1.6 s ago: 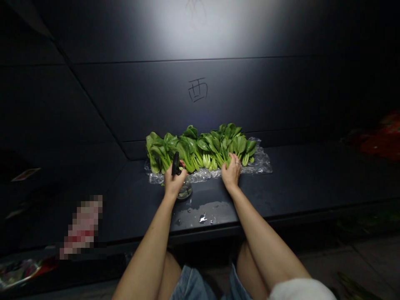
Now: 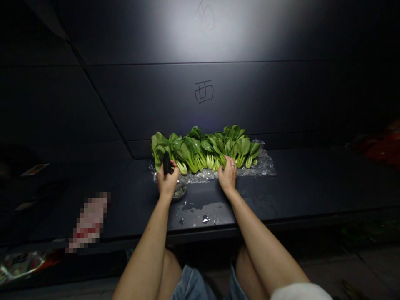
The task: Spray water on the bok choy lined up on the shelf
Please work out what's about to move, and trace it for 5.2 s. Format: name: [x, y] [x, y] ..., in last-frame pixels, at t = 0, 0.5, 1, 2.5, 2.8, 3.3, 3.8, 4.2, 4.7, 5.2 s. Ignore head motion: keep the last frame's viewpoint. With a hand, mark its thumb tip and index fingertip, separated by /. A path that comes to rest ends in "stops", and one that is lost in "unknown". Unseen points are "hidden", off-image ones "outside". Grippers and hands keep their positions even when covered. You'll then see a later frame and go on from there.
clear spray bottle with black nozzle: [174, 179] [170, 180] [165, 182] [165, 186] [168, 187] [176, 183] [185, 182] [186, 181] [187, 179] [190, 177]
left hand: [177, 167]/[175, 162] [172, 167]/[170, 161] [166, 169]/[164, 165] [168, 173]/[167, 168] [173, 173]/[173, 169] [181, 173]/[180, 167] [188, 173]/[188, 167] [189, 173]/[190, 166] [190, 171]/[190, 163] [193, 169]/[193, 161]
right hand: [222, 166]/[223, 156] [220, 167]/[221, 156] [218, 168]/[218, 158] [216, 170]/[215, 160] [216, 170]/[216, 160] [217, 170]/[217, 160] [219, 170]/[219, 159] stops

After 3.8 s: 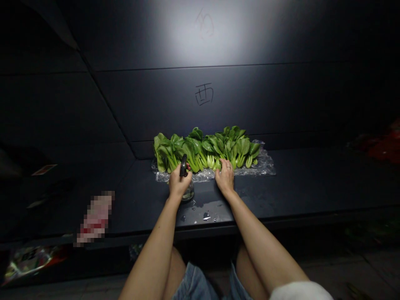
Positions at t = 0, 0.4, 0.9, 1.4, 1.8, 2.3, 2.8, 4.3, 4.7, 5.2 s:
clear spray bottle with black nozzle: [186, 181] [188, 180] [189, 178] [192, 176] [192, 175] [191, 167] [197, 172] [206, 179] [207, 179] [212, 179]
left hand: [189, 172]/[189, 167] [191, 172]/[191, 166] [192, 170]/[191, 162] [194, 168]/[194, 161] [195, 165]/[195, 159] [194, 158]/[194, 153] [199, 163]/[199, 156] [210, 171]/[211, 165] [211, 172]/[212, 167] [215, 172]/[217, 167]
right hand: [219, 169]/[219, 159] [221, 169]/[220, 159] [221, 169]/[221, 158] [222, 169]/[221, 159] [221, 168]/[222, 158] [221, 167]/[222, 158] [222, 168]/[223, 157] [226, 167]/[227, 157] [229, 167]/[230, 157] [230, 167]/[231, 157]

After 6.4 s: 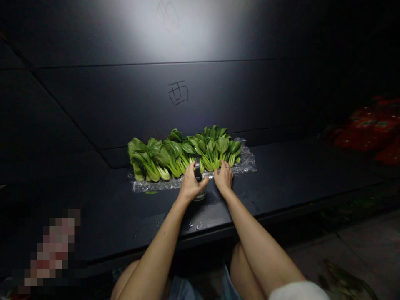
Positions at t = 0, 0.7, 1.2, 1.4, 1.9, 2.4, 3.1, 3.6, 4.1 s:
clear spray bottle with black nozzle: [199, 182] [202, 179] [205, 178] [206, 178] [207, 178] [211, 178] [215, 179] [209, 171] [203, 169]
left hand: [206, 176]/[200, 163] [205, 170]/[203, 163] [209, 171]/[208, 163] [211, 168]/[209, 163] [213, 168]/[211, 164] [218, 167]/[215, 164] [222, 170]/[221, 169] [215, 162]/[214, 159] [208, 158]/[206, 154]
right hand: [218, 170]/[220, 160] [219, 169]/[220, 160] [224, 167]/[224, 159] [228, 166]/[228, 158] [236, 166]/[235, 158] stops

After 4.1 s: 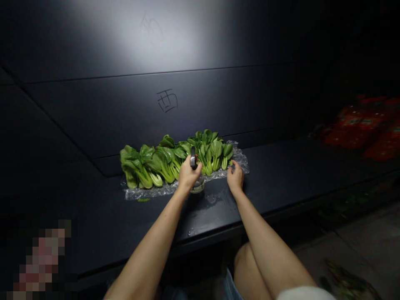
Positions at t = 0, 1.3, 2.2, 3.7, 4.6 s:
clear spray bottle with black nozzle: [195, 173] [192, 189] [184, 188] [179, 189] [174, 188]
left hand: [200, 163]/[198, 159] [198, 179]/[198, 174] [188, 177]/[186, 171] [182, 178]/[181, 172] [177, 178]/[176, 172]
right hand: [231, 168]/[231, 160] [223, 169]/[221, 161] [219, 169]/[217, 161] [206, 166]/[209, 160] [207, 168]/[209, 164]

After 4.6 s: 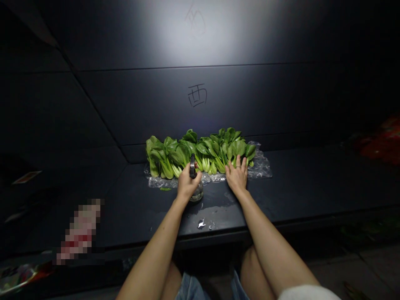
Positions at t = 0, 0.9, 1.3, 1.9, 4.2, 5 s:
clear spray bottle with black nozzle: [195, 181] [194, 182] [192, 181] [186, 182] [168, 185] [158, 186]
left hand: [199, 172]/[198, 166] [197, 172]/[196, 166] [195, 172]/[194, 167] [189, 172]/[188, 167] [170, 174]/[167, 168] [158, 174]/[156, 168]
right hand: [227, 166]/[228, 162] [226, 169]/[229, 162] [226, 168]/[229, 161] [221, 167]/[224, 161] [213, 171]/[215, 162] [212, 172]/[214, 163]

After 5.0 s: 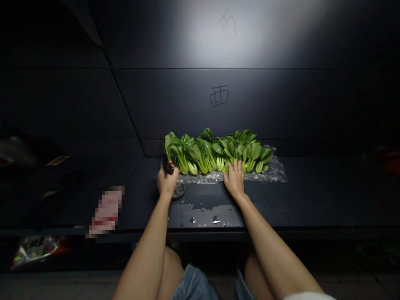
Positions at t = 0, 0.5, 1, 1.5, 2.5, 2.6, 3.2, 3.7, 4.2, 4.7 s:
clear spray bottle with black nozzle: [174, 179] [172, 179] [177, 179] [190, 179] [199, 181] [198, 181] [199, 181] [201, 182] [203, 182] [206, 182]
left hand: [175, 168]/[172, 163] [172, 168]/[170, 163] [179, 168]/[177, 163] [192, 168]/[191, 164] [202, 171]/[201, 165] [203, 171]/[201, 165] [203, 170]/[201, 164] [206, 172]/[204, 166] [207, 173]/[207, 168] [210, 173]/[209, 167]

